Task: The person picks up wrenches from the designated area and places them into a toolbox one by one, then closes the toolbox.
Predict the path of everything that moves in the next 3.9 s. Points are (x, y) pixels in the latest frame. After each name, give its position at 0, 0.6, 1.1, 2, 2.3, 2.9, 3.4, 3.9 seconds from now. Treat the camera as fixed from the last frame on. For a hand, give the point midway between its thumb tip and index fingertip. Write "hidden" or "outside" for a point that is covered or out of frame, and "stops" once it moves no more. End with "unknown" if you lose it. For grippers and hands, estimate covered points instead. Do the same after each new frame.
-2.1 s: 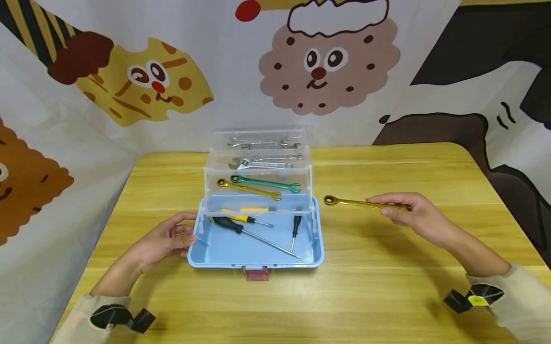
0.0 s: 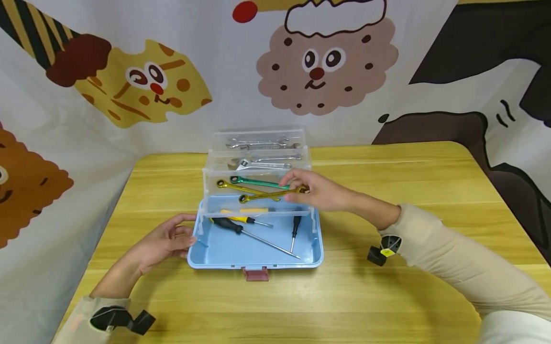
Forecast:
gold ratchet wrench: (274, 194) (268, 194) (267, 200) stops
left hand: (200, 230) (200, 231) (200, 230) (199, 230) (199, 228) (176, 162) (206, 167) (214, 175)
right hand: (283, 193) (291, 197) (292, 205) (292, 206) (295, 200) (326, 131) (316, 158) (308, 163)

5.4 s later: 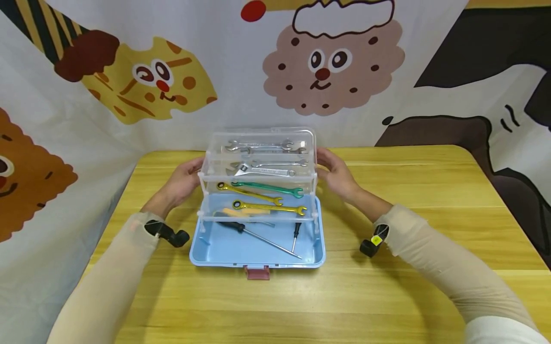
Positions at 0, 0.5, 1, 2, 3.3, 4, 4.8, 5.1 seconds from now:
blue toolbox with clear lid: (258, 206) (257, 207) (256, 212) (256, 228) stops
left hand: (210, 163) (193, 144) (195, 160) (205, 232) (214, 227) unknown
right hand: (314, 157) (329, 139) (320, 155) (310, 249) (278, 303) (267, 292) (257, 279) (260, 279)

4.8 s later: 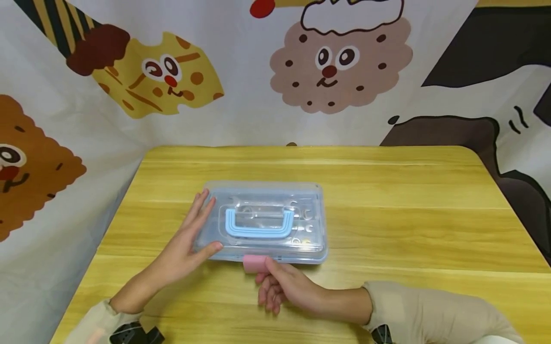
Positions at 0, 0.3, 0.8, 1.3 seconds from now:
left hand: (218, 222) (220, 222) (224, 227) (225, 233)

